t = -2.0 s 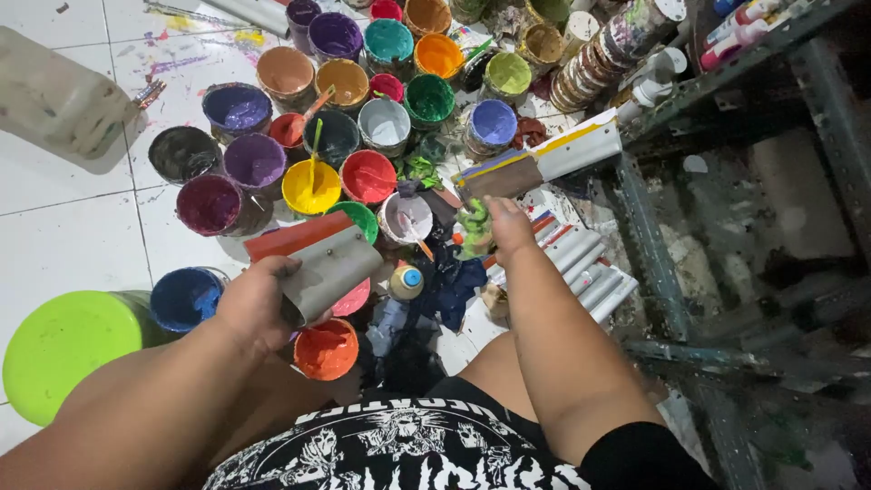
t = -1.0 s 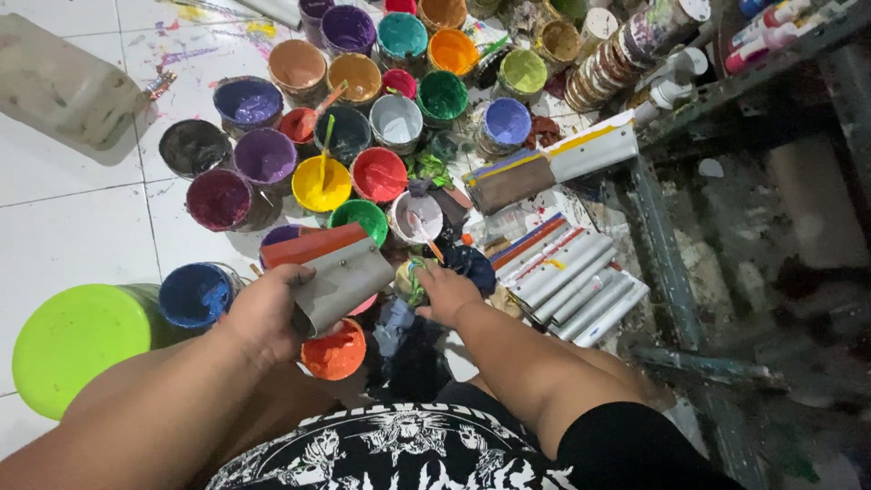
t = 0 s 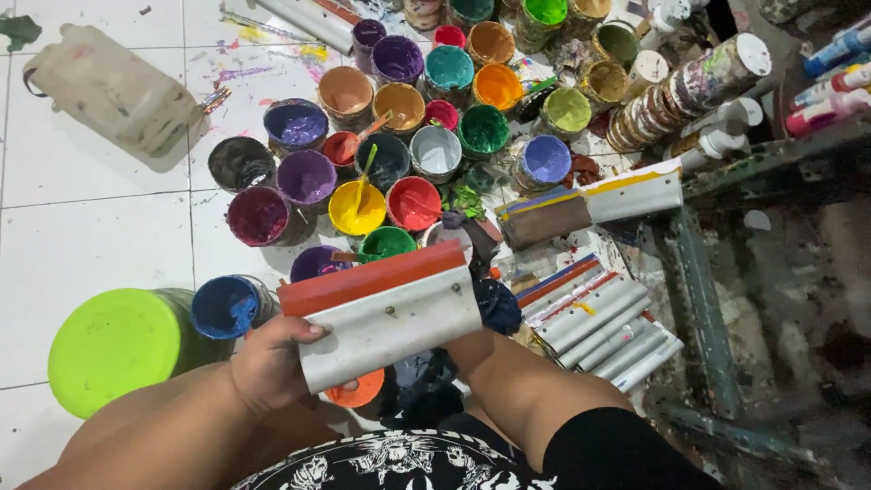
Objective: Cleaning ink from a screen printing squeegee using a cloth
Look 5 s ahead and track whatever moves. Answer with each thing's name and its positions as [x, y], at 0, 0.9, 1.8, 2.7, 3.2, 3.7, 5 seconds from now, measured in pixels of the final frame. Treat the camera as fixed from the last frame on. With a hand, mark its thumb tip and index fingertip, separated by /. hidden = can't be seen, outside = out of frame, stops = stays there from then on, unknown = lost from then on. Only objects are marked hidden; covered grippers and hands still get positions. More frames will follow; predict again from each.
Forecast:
metal squeegee with red blade: [381, 314] [369, 268] [416, 234] [382, 301] [390, 302] [437, 296] [510, 406]
ink-stained green cloth: [432, 309] [452, 279] [577, 294] hidden hidden [576, 301] [511, 367]
yellowish plastic bottle with blue cap: hidden [431, 328] [542, 328] hidden hidden [459, 336] [459, 336]
left hand: [320, 333]/[360, 298] [311, 295]/[347, 263] [372, 262]/[387, 234] [338, 323]/[361, 285] [345, 319]/[368, 284] [404, 307]/[409, 278] [490, 436]/[516, 383]
right hand: [413, 312]/[420, 282] [432, 296]/[448, 256] [569, 293]/[590, 270] [415, 297]/[417, 291] [457, 272]/[450, 267] [610, 289]/[588, 265] [497, 375]/[500, 367]

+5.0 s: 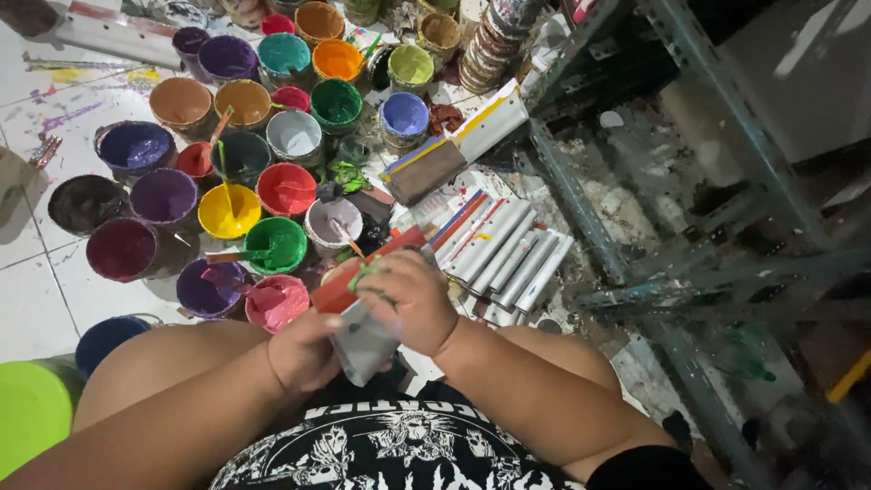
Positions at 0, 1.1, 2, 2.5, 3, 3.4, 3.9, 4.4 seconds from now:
metal squeegee with red blade: [369, 310] [378, 291] [373, 283] [372, 292] [369, 293] [373, 293] [366, 291] [368, 285]
ink-stained green cloth: [365, 279] [400, 272] [372, 275] [378, 271] [384, 273] [427, 270] hidden hidden
left hand: [350, 338]/[375, 292] [377, 318]/[376, 255] [358, 308]/[357, 247] [363, 315]/[369, 256] [363, 321]/[373, 256] [363, 315]/[373, 250] [355, 312]/[370, 267] [356, 319]/[366, 284]
right hand: [355, 291]/[354, 283] [395, 254]/[396, 248] [358, 269]/[359, 268] [375, 270]/[376, 263] [370, 267]/[375, 267] [421, 232]/[423, 230] [401, 244]/[406, 245] [380, 254]/[384, 259]

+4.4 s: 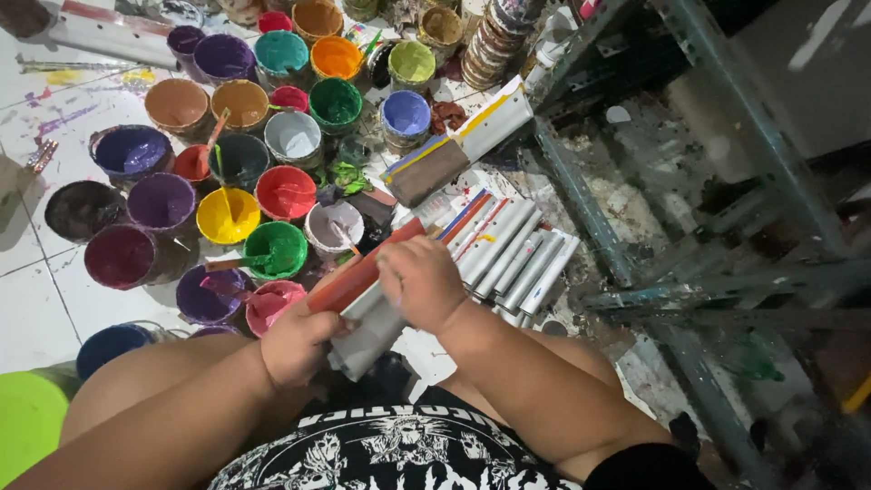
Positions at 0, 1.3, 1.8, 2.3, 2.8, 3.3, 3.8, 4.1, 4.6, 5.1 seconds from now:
metal squeegee with red blade: [369, 297] [374, 288] [372, 304] [326, 239] [326, 268] [289, 240] [324, 269] [341, 300] [305, 309] [309, 298]
ink-stained green cloth: hidden hidden [429, 273] [405, 284] [380, 324] [389, 285] [410, 252] [395, 277] [354, 301] [355, 311]
left hand: [357, 333]/[367, 296] [339, 318]/[352, 255] [352, 322]/[372, 288] [202, 264]/[336, 228] [292, 271]/[332, 252] [275, 244]/[302, 218] [306, 262]/[341, 245] [313, 293]/[350, 276] [268, 245]/[342, 256] [263, 284]/[335, 304]
right hand: [381, 263]/[386, 268] [341, 298]/[339, 284] [425, 230]/[428, 226] [408, 231]/[401, 230] [413, 270]/[400, 260] [413, 277]/[410, 274] [417, 262]/[407, 247] [388, 289]/[385, 272] [354, 303]/[356, 296] [350, 312]/[357, 312]

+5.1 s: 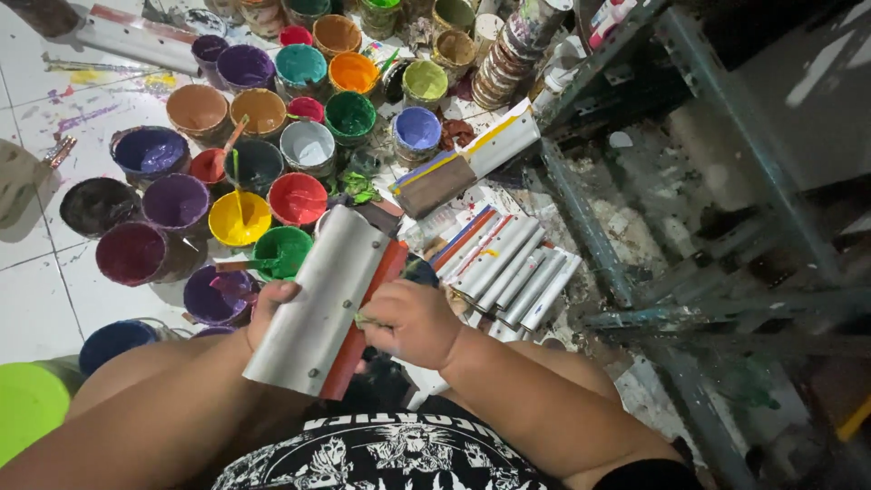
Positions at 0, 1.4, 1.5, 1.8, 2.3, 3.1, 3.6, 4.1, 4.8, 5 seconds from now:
metal squeegee with red blade: [327, 304] [287, 333] [295, 322] [304, 321] [294, 300] [254, 293] [286, 313] [304, 314] [289, 298] [312, 304]
ink-stained green cloth: [367, 318] [345, 328] [355, 318] [357, 311] [429, 233] [370, 231] [377, 283] [397, 267] [426, 244] [408, 262]
left hand: [284, 288]/[351, 310] [245, 327]/[337, 333] [246, 321]/[336, 327] [265, 310]/[343, 315] [240, 295]/[329, 267] [202, 309]/[255, 268] [238, 325]/[295, 288] [253, 315]/[312, 286] [245, 310]/[292, 272] [286, 315]/[323, 282]
right hand: [362, 319]/[369, 320] [338, 336]/[336, 328] [352, 316]/[347, 312] [368, 293]/[373, 296] [455, 209]/[454, 209] [394, 209]/[349, 206] [404, 213]/[393, 239] [353, 257]/[343, 245] [457, 201]/[404, 206] [416, 220]/[361, 222]

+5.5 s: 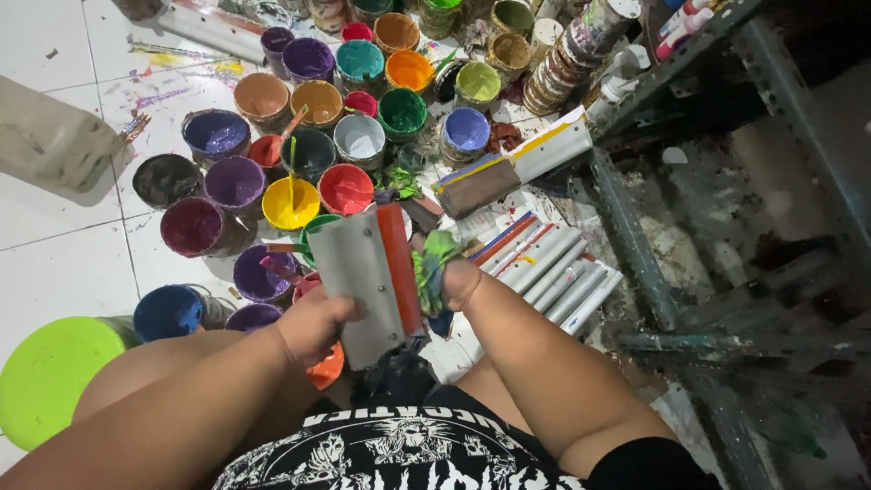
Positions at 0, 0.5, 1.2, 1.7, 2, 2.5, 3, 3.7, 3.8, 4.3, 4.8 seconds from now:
metal squeegee with red blade: [367, 284] [364, 282] [234, 272] [213, 294] [191, 294] [206, 297] [216, 285] [205, 290] [207, 289] [220, 286] [210, 287]
ink-stained green cloth: [434, 267] [431, 266] [452, 270] [383, 265] [377, 263] [379, 262] [414, 256] [404, 282] [386, 271] [376, 283] [369, 280]
left hand: [369, 315]/[377, 294] [368, 300]/[365, 271] [173, 256]/[185, 245] [147, 240]/[165, 263] [110, 258]/[136, 270] [135, 250]/[170, 254] [144, 241]/[169, 245] [136, 250]/[159, 253] [136, 252]/[157, 253] [156, 249]/[165, 252] [154, 239]/[167, 247]
right hand: [422, 250]/[398, 236] [386, 277]/[388, 258] [417, 262]/[414, 269] [385, 303]/[373, 277] [384, 304]/[376, 275] [380, 296]/[383, 270] [416, 238]/[408, 232] [398, 272]/[397, 262] [387, 287]/[383, 273] [388, 293]/[382, 288] [383, 293]/[366, 282]

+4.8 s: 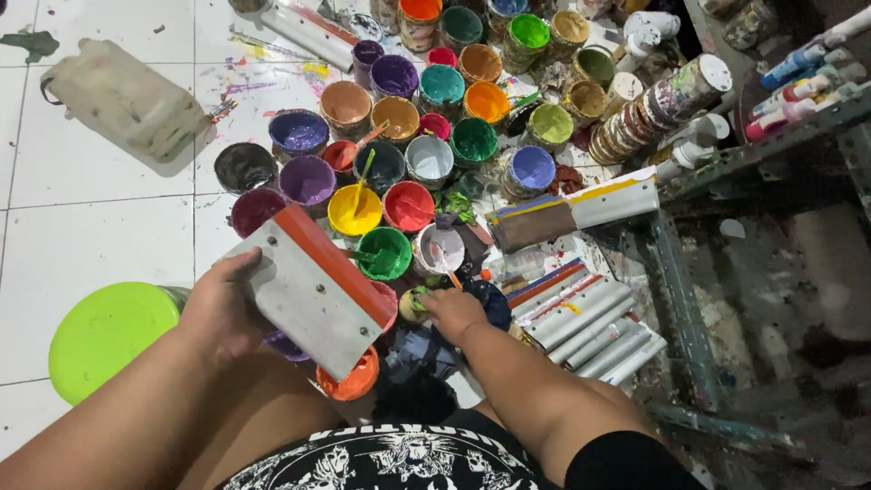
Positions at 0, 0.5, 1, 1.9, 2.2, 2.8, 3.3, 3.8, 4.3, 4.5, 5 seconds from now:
metal squeegee with red blade: [308, 290] [299, 288] [295, 287] [298, 271] [336, 262] [397, 255] [360, 243] [321, 266] [316, 272] [331, 271] [430, 344]
ink-stained green cloth: [421, 298] [413, 297] [407, 291] [411, 274] [492, 231] [540, 282] [453, 288] [414, 298] [416, 303] [426, 297] [532, 291]
yellowish plastic bottle with blue cap: [414, 305] [414, 305] [405, 298] [416, 306] [442, 285] [579, 250] [450, 316] [416, 306] [416, 303] [416, 303] hidden
left hand: [275, 238]/[272, 243] [257, 248]/[262, 252] [239, 240]/[263, 246] [234, 230]/[262, 242] [276, 214]/[296, 222] [354, 216]/[365, 224] [311, 216]/[328, 208] [263, 230]/[284, 226] [255, 231]/[274, 231] [280, 228]/[298, 226] [406, 276]/[430, 275]
right hand: [432, 314]/[417, 300] [420, 318]/[406, 284] [411, 311]/[404, 280] [409, 292]/[408, 262] [478, 247]/[494, 224] [599, 242]/[585, 243] [453, 307]/[450, 274] [421, 314]/[417, 286] [426, 316]/[416, 290] [436, 304]/[427, 283] [579, 278]/[533, 265]

